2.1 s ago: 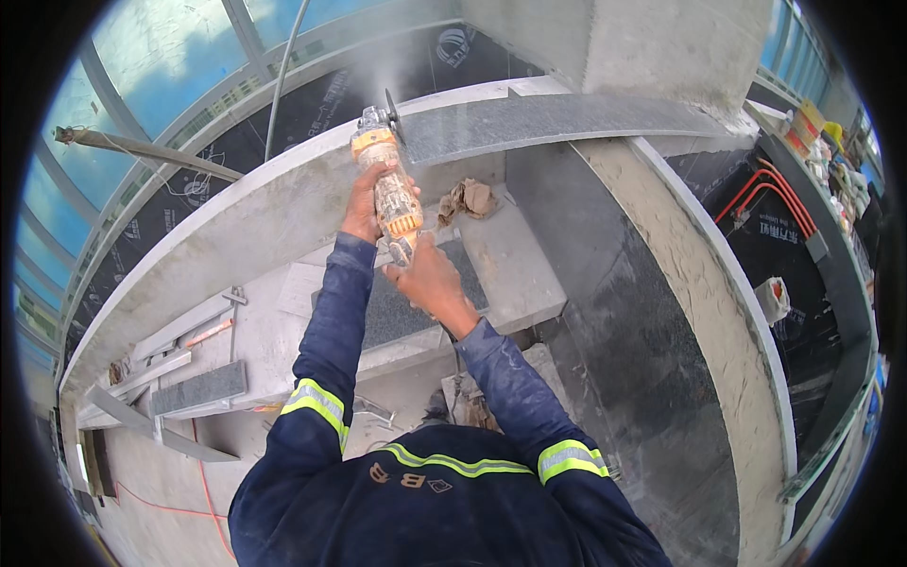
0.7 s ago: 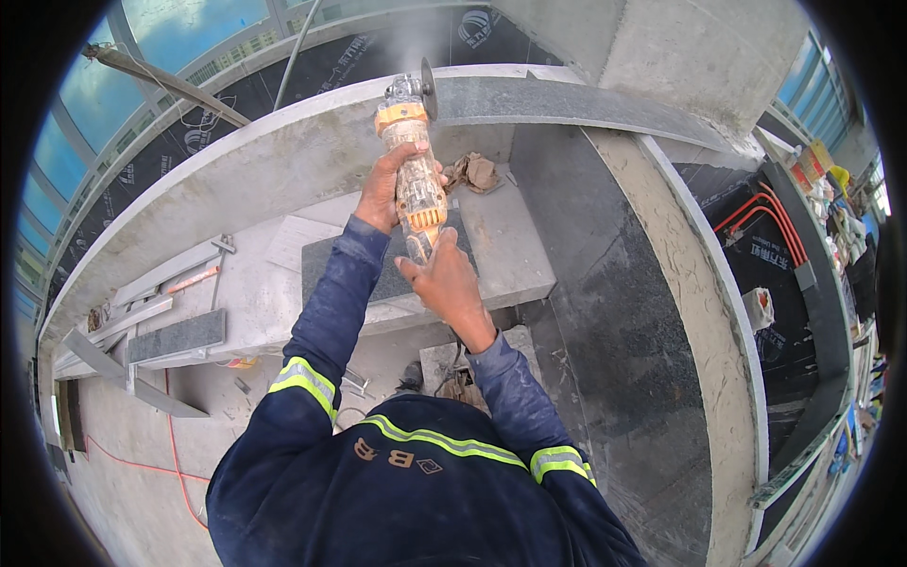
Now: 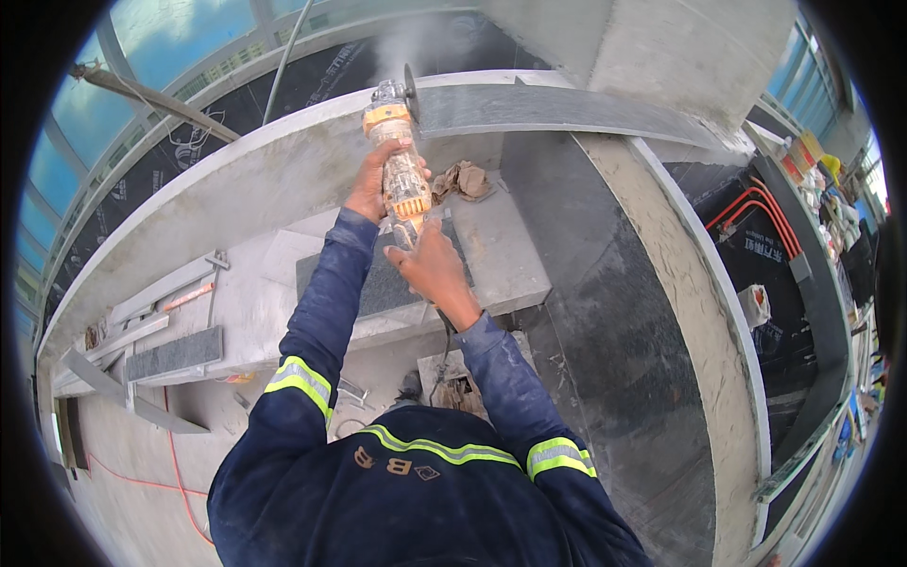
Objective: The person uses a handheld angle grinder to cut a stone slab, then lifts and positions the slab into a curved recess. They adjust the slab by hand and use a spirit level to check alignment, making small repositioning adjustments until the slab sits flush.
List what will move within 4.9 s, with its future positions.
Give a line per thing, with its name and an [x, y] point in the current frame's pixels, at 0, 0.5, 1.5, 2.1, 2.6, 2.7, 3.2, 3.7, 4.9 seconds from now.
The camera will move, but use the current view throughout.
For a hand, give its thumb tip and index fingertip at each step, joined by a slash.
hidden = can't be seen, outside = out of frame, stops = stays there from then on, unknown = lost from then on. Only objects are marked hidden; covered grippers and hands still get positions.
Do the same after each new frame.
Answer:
left hand: [403, 141]/[411, 147] [399, 128]/[406, 135] [398, 125]/[404, 132] [395, 124]/[400, 130] [400, 135]/[407, 139] [403, 136]/[409, 142] [399, 134]/[404, 140] [402, 139]/[410, 145] [403, 142]/[411, 147]
right hand: [390, 251]/[424, 235] [387, 232]/[418, 216] [384, 228]/[415, 214] [382, 228]/[410, 213] [385, 240]/[419, 221] [389, 243]/[423, 225] [385, 236]/[419, 221] [387, 248]/[419, 229] [390, 248]/[422, 234]

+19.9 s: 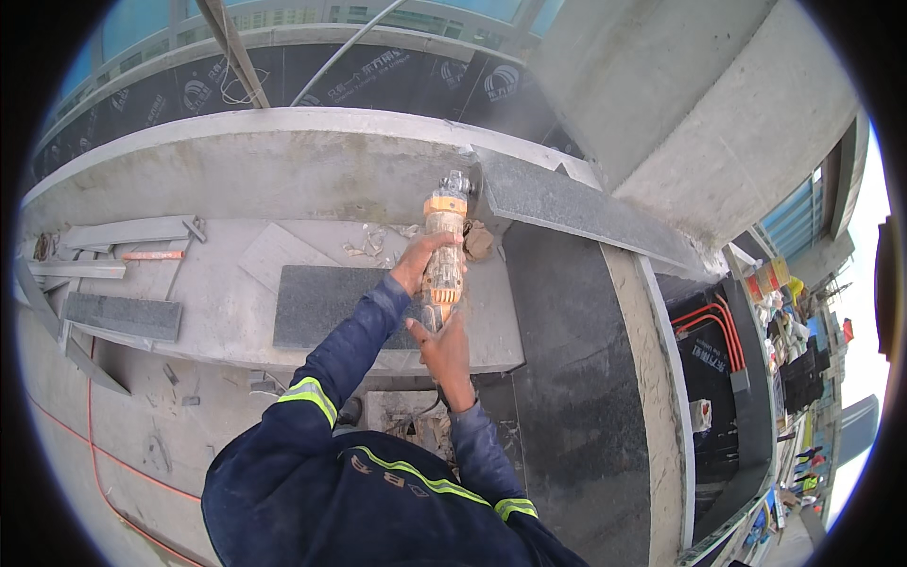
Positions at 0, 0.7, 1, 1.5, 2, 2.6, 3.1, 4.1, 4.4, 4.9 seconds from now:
orange angle grinder: [444, 245] [444, 240] [445, 243] [446, 238] [385, 331] [258, 346] [216, 293] [220, 306] [232, 320] [232, 320]
left hand: [457, 238]/[457, 240] [458, 232]/[458, 235] [458, 236]/[457, 238] [458, 231]/[460, 234] [377, 304]/[394, 303] [261, 343]/[281, 332] [245, 312]/[235, 320] [239, 323]/[217, 317] [252, 403]/[234, 402] [309, 454]/[295, 450]
right hand: [409, 323]/[442, 325] [412, 317]/[443, 317] [410, 320]/[442, 323] [412, 314]/[444, 316] [388, 405]/[397, 394] [305, 422]/[314, 414] [248, 360]/[258, 351] [608, 435]/[634, 433] [619, 435]/[645, 425] [613, 429]/[642, 419]

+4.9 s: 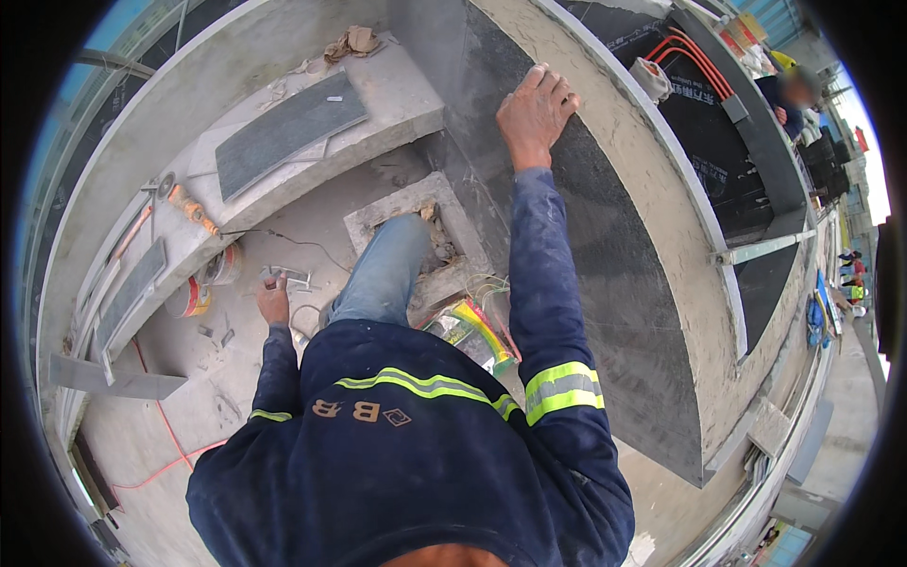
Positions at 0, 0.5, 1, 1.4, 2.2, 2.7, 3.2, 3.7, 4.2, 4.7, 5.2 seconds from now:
left hand: [283, 273]/[274, 280] [253, 149]/[257, 157] outside/[277, 2] [270, 10]/[276, 26] [274, 8]/[284, 29] outside/[274, 4] outside outside outside outside outside
right hand: [521, 92]/[545, 67] [526, 96]/[559, 71] [520, 121]/[558, 88] [515, 161]/[539, 127] outside/[541, 1] outside/[542, 3] outside outside/[586, 6] outside outside outside

